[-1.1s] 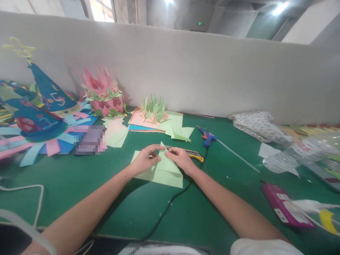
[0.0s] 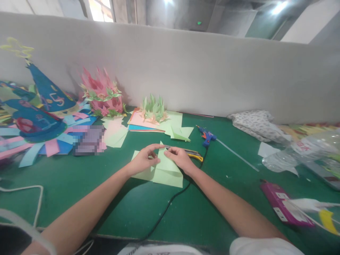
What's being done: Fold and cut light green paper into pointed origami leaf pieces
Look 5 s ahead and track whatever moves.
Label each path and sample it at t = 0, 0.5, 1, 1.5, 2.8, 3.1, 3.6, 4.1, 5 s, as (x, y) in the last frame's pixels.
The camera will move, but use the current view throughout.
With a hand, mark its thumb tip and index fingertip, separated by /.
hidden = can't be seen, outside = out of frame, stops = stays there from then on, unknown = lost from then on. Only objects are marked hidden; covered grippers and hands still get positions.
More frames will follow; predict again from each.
light green paper folded into a triangle: (167, 166) (168, 168) (157, 155) (157, 153) (165, 154) (163, 148) (167, 146) (153, 164) (154, 161)
left hand: (161, 160)/(165, 147) (161, 162)/(167, 147) (150, 149)/(151, 135) (150, 147)/(150, 133) (143, 143)/(143, 145) (141, 140)/(141, 141) (142, 135)/(145, 133) (152, 150)/(152, 145) (155, 157)/(159, 157)
right hand: (164, 152)/(167, 157) (166, 150)/(166, 155) (166, 151)/(168, 156) (168, 148)/(168, 152) (172, 147)/(175, 151) (175, 146)/(177, 141) (177, 147)/(178, 144) (163, 169)/(157, 170) (164, 159)/(164, 162)

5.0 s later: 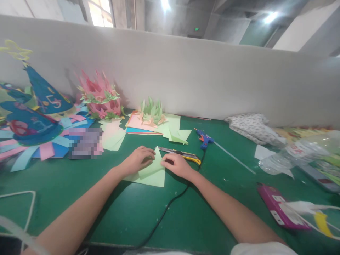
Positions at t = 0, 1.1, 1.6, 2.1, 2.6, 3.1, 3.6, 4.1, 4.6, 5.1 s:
right hand: (162, 163)/(162, 165) (160, 161)/(162, 162) (160, 161)/(162, 161) (161, 162)/(159, 163) (156, 176)/(150, 172) (156, 175)/(150, 172) (152, 180)/(145, 175) (154, 176)/(149, 172) (160, 168)/(156, 169) (158, 175)/(152, 170)

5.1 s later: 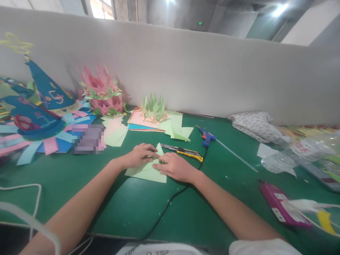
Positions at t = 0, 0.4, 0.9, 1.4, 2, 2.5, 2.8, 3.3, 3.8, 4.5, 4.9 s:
left hand: (154, 159)/(160, 158) (154, 159)/(160, 158) (155, 166)/(160, 158) (155, 166)/(161, 157) (155, 167)/(160, 158) (155, 166)/(160, 158) (154, 167)/(160, 158) (146, 168)/(158, 159) (144, 170)/(158, 159) (156, 165)/(160, 161) (155, 157)/(162, 155)
right hand: (160, 171)/(154, 166) (168, 166)/(165, 168) (169, 163)/(164, 163) (169, 165)/(160, 162) (163, 169)/(159, 169) (167, 165)/(161, 164) (165, 168)/(160, 170) (172, 164)/(169, 168) (178, 151)/(173, 145) (174, 156)/(167, 154) (172, 157)/(165, 155)

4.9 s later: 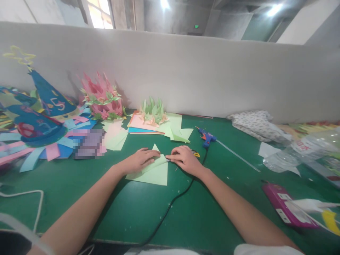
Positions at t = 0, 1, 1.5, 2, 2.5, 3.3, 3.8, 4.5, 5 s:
yellow utility knife: (180, 157) (179, 155) (180, 157) (176, 159) (175, 161) (164, 170) stops
right hand: (172, 159)/(166, 158) (172, 156)/(165, 157) (173, 158)/(166, 158) (169, 160)/(162, 161) (168, 162)/(162, 161) (162, 172)/(154, 173) (165, 157)/(159, 152) (167, 158)/(161, 154) (167, 156)/(163, 143)

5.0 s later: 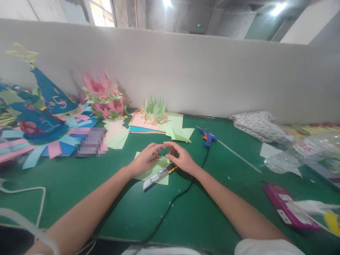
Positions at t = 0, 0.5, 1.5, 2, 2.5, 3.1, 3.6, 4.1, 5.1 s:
light green paper folded into a triangle: (160, 156) (163, 156) (183, 135) stops
light green rectangular paper sheet: (150, 171) (150, 171) (150, 171) (150, 166) (153, 163) (158, 158) (156, 169) (161, 163) (165, 167)
yellow utility knife: (166, 171) (166, 171) (166, 171) (166, 169) (175, 147) stops
light green paper offcut strip: (152, 165) (153, 163) (120, 135) (119, 138) stops
left hand: (158, 157)/(166, 147) (160, 156)/(163, 148) (120, 138)/(122, 134) (149, 164)/(148, 155) (148, 152)/(148, 151) (150, 150)/(151, 143) (159, 154)/(154, 160) (158, 148)/(160, 153) (162, 154)/(160, 153)
right hand: (168, 155)/(165, 143) (167, 154)/(165, 155) (186, 138)/(187, 131) (170, 170)/(169, 164) (176, 149)/(177, 148) (170, 150)/(172, 144) (169, 151)/(166, 147) (171, 151)/(170, 149) (162, 160)/(164, 163)

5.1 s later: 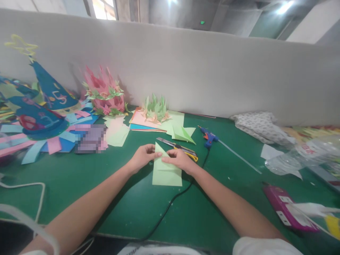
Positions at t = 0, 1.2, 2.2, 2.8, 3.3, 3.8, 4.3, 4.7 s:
light green rectangular paper sheet: (166, 166) (168, 163) (168, 165) (167, 170) (164, 176) (163, 180) (163, 180) (164, 176)
left hand: (163, 153)/(161, 152) (163, 157)/(162, 150) (161, 159)/(162, 154) (160, 161)/(165, 157) (156, 164)/(168, 159) (155, 167)/(171, 160) (154, 167)/(171, 161) (154, 164)/(170, 155)
right hand: (162, 159)/(164, 162) (163, 155)/(166, 155) (165, 150)/(166, 153) (166, 149)/(166, 150) (166, 150)/(167, 152) (166, 151)/(168, 153) (167, 151)/(167, 153) (170, 145)/(171, 149)

